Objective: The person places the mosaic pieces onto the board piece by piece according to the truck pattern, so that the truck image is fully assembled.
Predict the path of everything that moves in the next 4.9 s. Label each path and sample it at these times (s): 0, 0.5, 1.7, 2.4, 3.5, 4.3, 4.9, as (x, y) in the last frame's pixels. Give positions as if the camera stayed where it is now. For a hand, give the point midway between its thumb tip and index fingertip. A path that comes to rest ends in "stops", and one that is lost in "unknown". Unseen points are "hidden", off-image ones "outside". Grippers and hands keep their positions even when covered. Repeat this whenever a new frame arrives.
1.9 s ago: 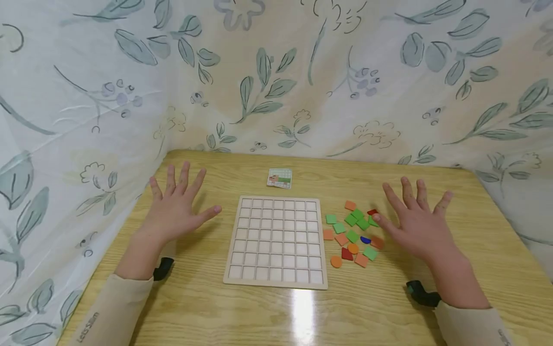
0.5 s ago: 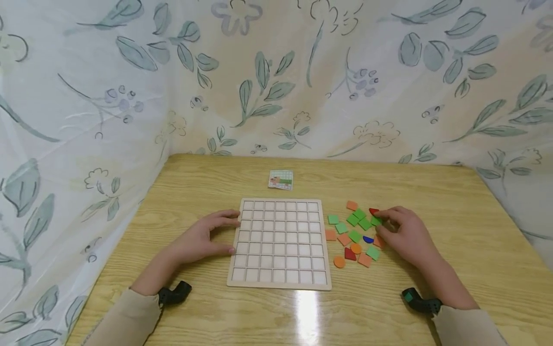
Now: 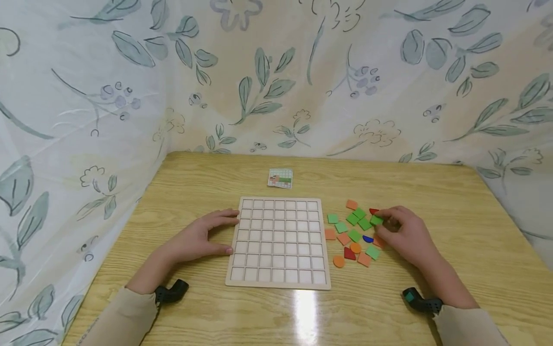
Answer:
green square tile: (376, 220) (353, 226) (317, 236) stops
right hand: (378, 223) (356, 230) (320, 239) (320, 238) (367, 222) (366, 228) (365, 230)

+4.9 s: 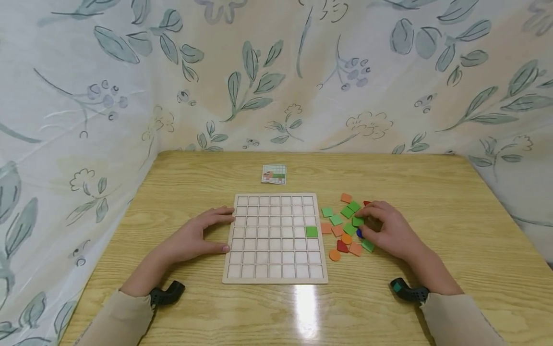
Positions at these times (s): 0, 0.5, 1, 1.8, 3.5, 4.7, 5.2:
green square tile: (358, 221) (348, 223) (330, 231) (314, 242) (312, 247) stops
right hand: (360, 224) (351, 226) (333, 235) (318, 244) (341, 234) (352, 233) (350, 230)

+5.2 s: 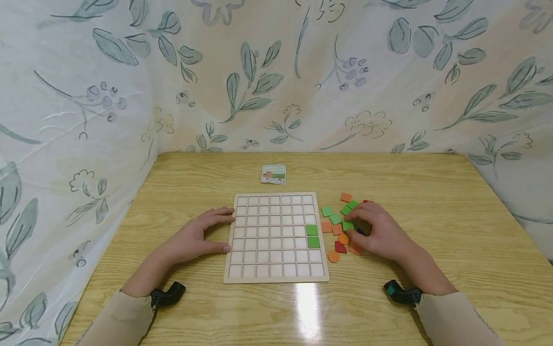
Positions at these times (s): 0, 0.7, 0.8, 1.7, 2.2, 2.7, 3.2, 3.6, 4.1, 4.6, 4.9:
green square tile: (348, 226) (329, 229) (325, 231) (297, 230) stops
right hand: (349, 229) (332, 232) (327, 234) (299, 234) (297, 234) (299, 235) (319, 225) (338, 215) (347, 215) stops

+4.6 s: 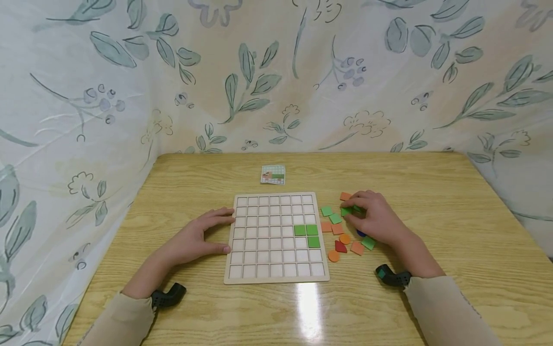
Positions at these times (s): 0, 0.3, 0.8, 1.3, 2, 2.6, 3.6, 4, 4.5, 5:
green square tile: (346, 211) (344, 211) (338, 213) (325, 220) (304, 238) (300, 242) stops
right hand: (345, 214) (344, 214) (337, 216) (324, 224) (302, 242) (299, 246) (308, 237) (327, 222) (345, 211) (358, 205)

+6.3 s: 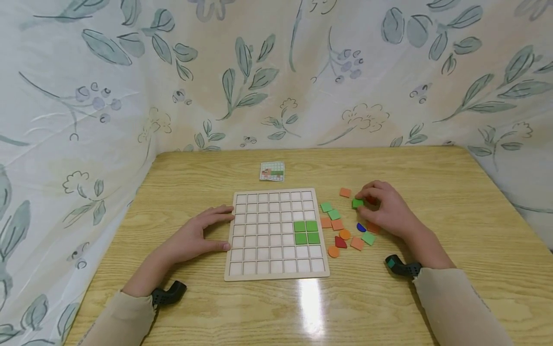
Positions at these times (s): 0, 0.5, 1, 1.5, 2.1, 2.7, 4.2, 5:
green square tile: (357, 203) (353, 204) (342, 206) (324, 213) (300, 229) (289, 237) stops
right hand: (360, 206) (356, 206) (344, 209) (326, 218) (303, 232) (289, 239) (289, 240) (315, 214)

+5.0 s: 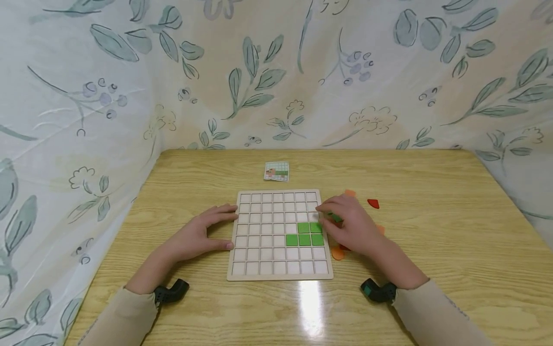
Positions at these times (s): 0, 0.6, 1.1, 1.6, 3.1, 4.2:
light green square tile: (331, 209) (331, 209) (331, 209) (329, 210) (303, 221) (291, 228)
right hand: (320, 217) (327, 210) (331, 210) (332, 211) (304, 224) (292, 230)

